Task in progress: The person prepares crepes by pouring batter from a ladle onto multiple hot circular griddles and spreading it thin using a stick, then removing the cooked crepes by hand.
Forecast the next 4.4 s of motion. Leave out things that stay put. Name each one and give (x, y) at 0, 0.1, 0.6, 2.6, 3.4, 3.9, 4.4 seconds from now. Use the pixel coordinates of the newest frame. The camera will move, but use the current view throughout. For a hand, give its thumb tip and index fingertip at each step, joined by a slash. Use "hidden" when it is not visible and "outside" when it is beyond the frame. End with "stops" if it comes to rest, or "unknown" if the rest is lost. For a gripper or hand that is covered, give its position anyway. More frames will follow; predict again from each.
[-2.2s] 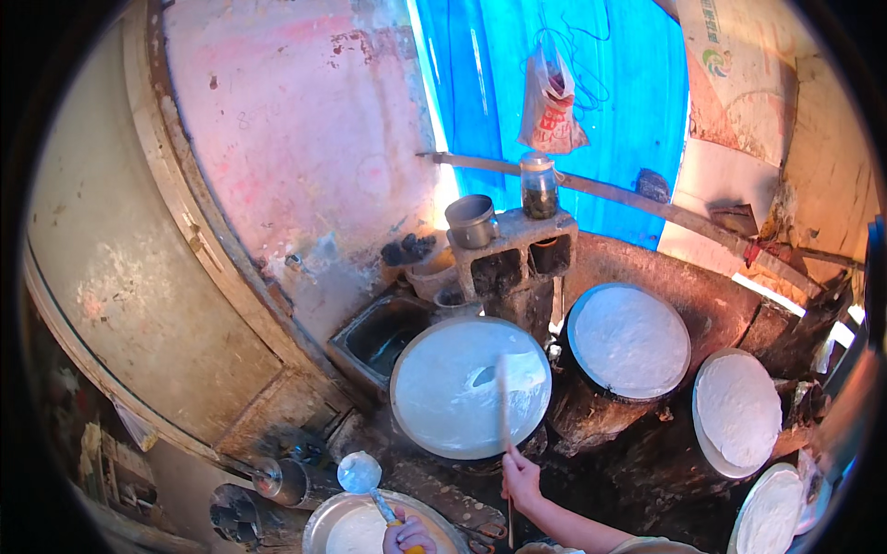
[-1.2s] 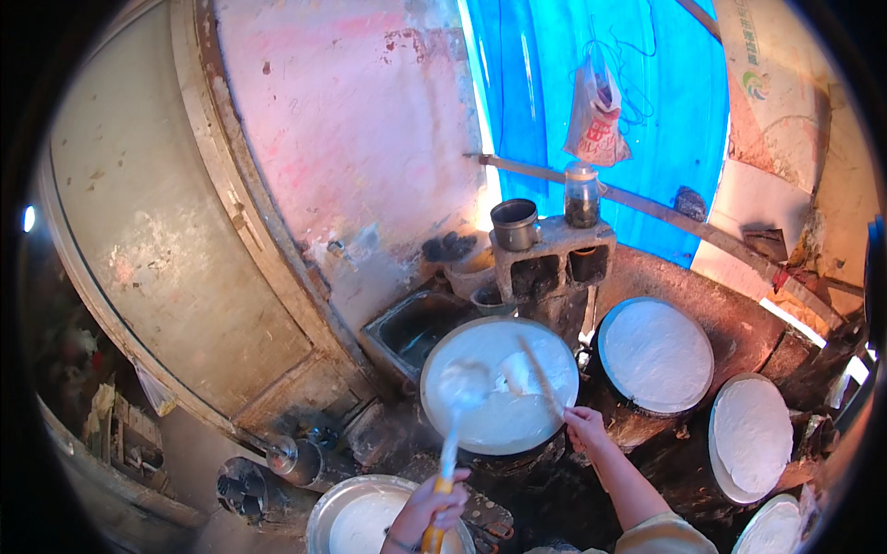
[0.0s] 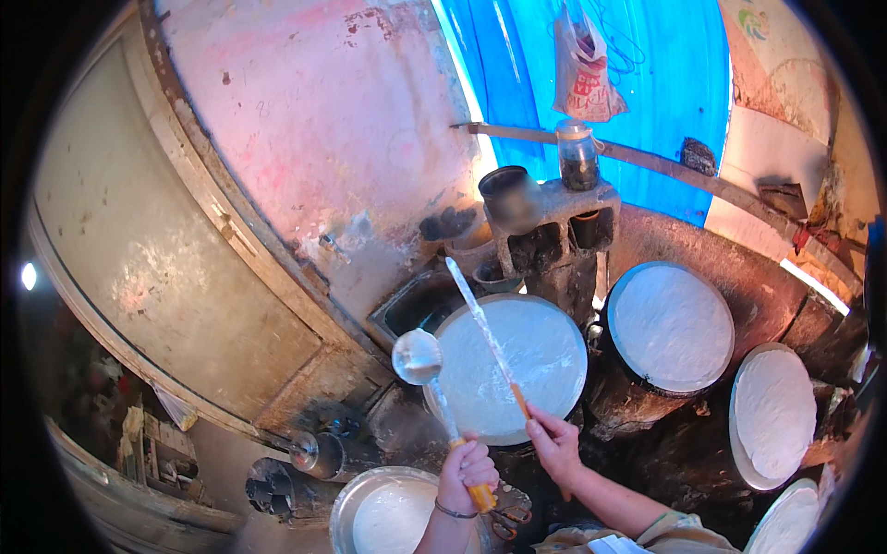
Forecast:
metal ladle with yellow handle: (441, 404) (443, 414) (391, 505) (723, 515) hidden hidden hidden
long flat wooden spreading stick: (502, 363) (507, 374) (555, 400) hidden hidden hidden outside
left hand: (470, 448)/(470, 442) (454, 445)/(454, 441) (405, 539)/(406, 546) (686, 544)/(700, 544) unknown
right hand: (530, 425)/(530, 406) (541, 427)/(539, 407) (557, 416)/(559, 413) unknown

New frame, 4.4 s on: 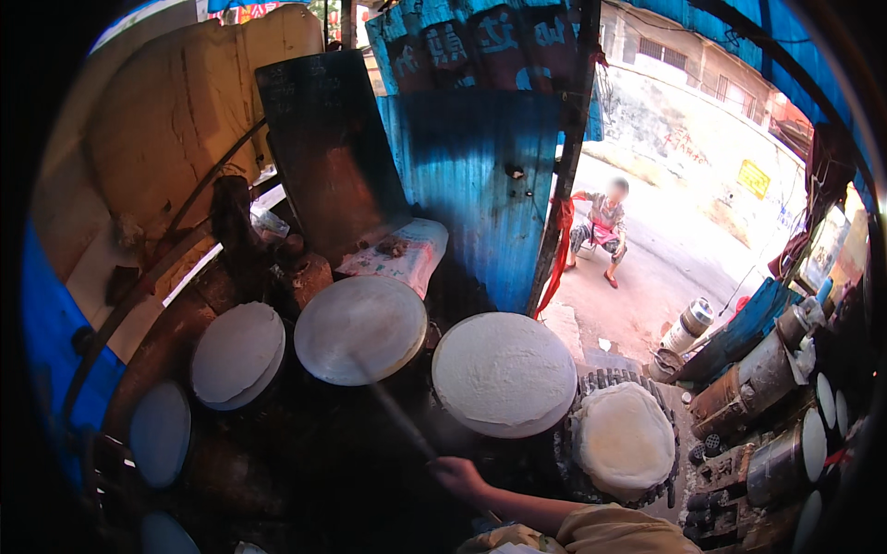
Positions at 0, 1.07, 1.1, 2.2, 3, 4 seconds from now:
metal ladle with yellow handle: hidden outside outside hidden outside (386, 317)
long flat wooden spreading stick: (416, 439) outside outside hidden outside (418, 363)
right hand: (434, 471)/(430, 466) outside outside unknown

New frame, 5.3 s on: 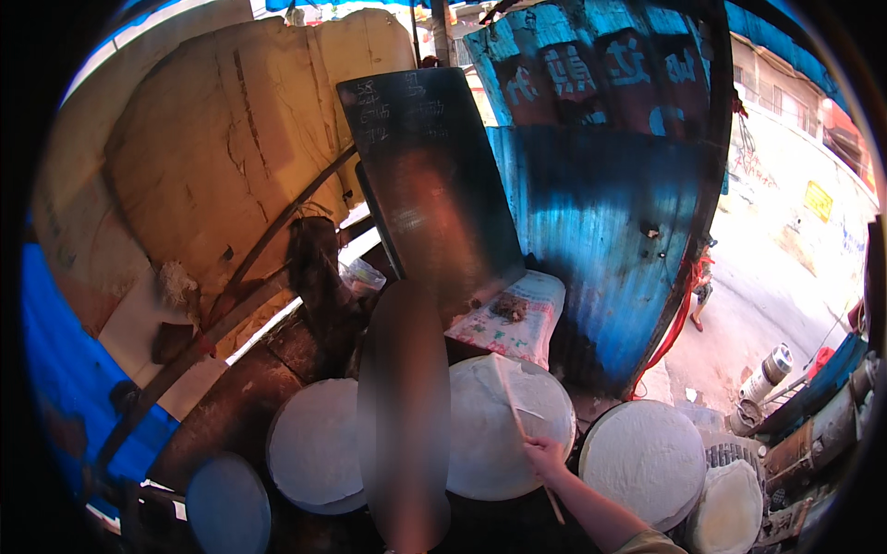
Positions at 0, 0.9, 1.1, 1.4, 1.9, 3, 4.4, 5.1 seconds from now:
metal ladle with yellow handle: hidden (347, 498) (365, 490) (360, 490) (355, 495) (375, 511) outside outside
long flat wooden spreading stick: (524, 432) (524, 422) (515, 435) (505, 424) (512, 449) (537, 421) (546, 484) (549, 489)
left hand: (430, 512)/(420, 496) outside/(391, 537) (411, 551)/(400, 531) (410, 552)/(395, 530) outside/(395, 537) outside/(405, 544) outside outside
right hand: (526, 445)/(526, 441) (548, 434)/(545, 434) (540, 442)/(535, 443) (537, 430)/(533, 430) (557, 445)/(551, 447) (564, 437)/(560, 437) (540, 507)/(540, 517) (541, 482)/(542, 470)

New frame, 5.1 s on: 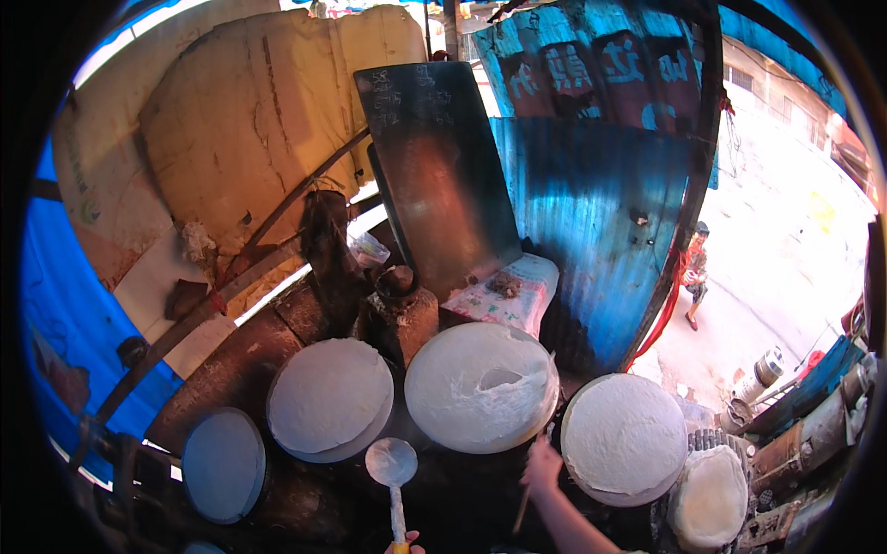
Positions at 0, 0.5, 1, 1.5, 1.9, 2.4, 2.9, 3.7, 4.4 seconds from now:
metal ladle with yellow handle: (396, 499) (411, 489) (471, 396) (465, 429) (452, 423) (430, 418) (400, 473) (367, 499) (395, 479)
long flat wooden spreading stick: (536, 450) (511, 439) (521, 431) (512, 432) (490, 430) (510, 432) (529, 412) (528, 439) (521, 452)
left hand: outside/(414, 535) (423, 553)/(427, 528) (474, 454)/(477, 438) (499, 455)/(494, 458) (461, 458)/(461, 453) (440, 465)/(445, 455) (415, 516)/(421, 507) (380, 547)/outside (407, 519)/(400, 536)
right hand: (529, 441)/(532, 431) (509, 451)/(508, 446) (544, 459)/(541, 460) (523, 443)/(521, 448) (505, 451)/(499, 452) (518, 451)/(514, 448) (545, 441)/(544, 427) (541, 474)/(541, 457) (543, 492)/(547, 479)

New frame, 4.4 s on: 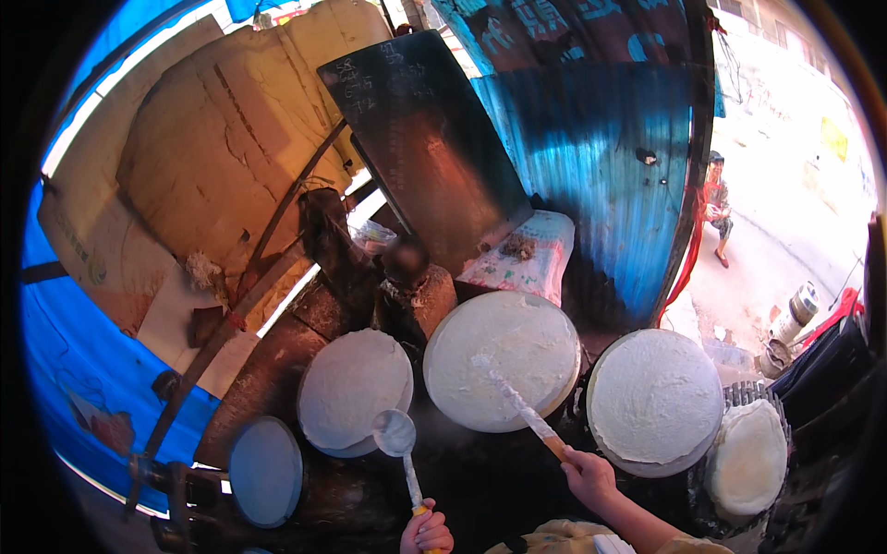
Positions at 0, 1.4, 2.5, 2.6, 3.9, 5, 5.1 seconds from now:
metal ladle with yellow handle: (409, 471) (416, 498) (505, 497) (522, 489) (521, 498) (576, 497) (555, 507)
long flat wooden spreading stick: (541, 428) (560, 424) (640, 450) (676, 434) (663, 517) (691, 442) (641, 446)
left hand: (425, 509)/(418, 527) (434, 540)/(437, 540) (516, 534)/(525, 532) (529, 529)/(542, 525) (530, 535)/(538, 527) (583, 532)/(590, 525) (564, 541)/(572, 533)
right hand: (566, 469)/(570, 454) (570, 470)/(576, 454) (648, 483)/(650, 468) (679, 466)/(683, 450) (678, 546)/(683, 532) (694, 478)/(697, 471) (665, 474)/(670, 465)

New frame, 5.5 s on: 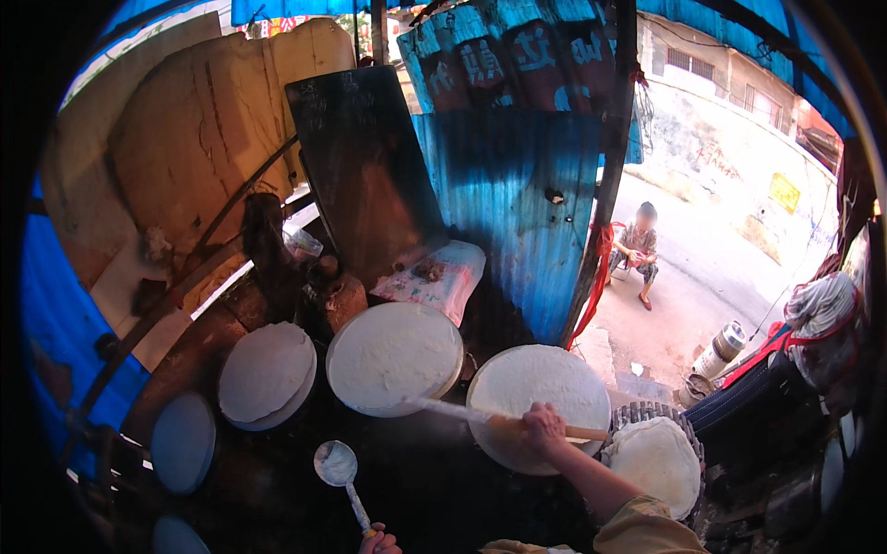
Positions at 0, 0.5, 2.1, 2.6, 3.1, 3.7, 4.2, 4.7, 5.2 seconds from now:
metal ladle with yellow handle: (353, 499) (392, 460) outside outside hidden hidden hidden outside (588, 431)
long flat wooden spreading stick: (499, 420) (725, 407) (416, 549) outside outside hidden outside outside (603, 450)
thin round crepe: (539, 399) (670, 369) (653, 475) stops
left hand: (375, 533)/(376, 533) (401, 504)/(406, 501) outside outside unknown
right hand: (527, 429)/(527, 423) (713, 404)/(709, 414) outside outside outside unknown

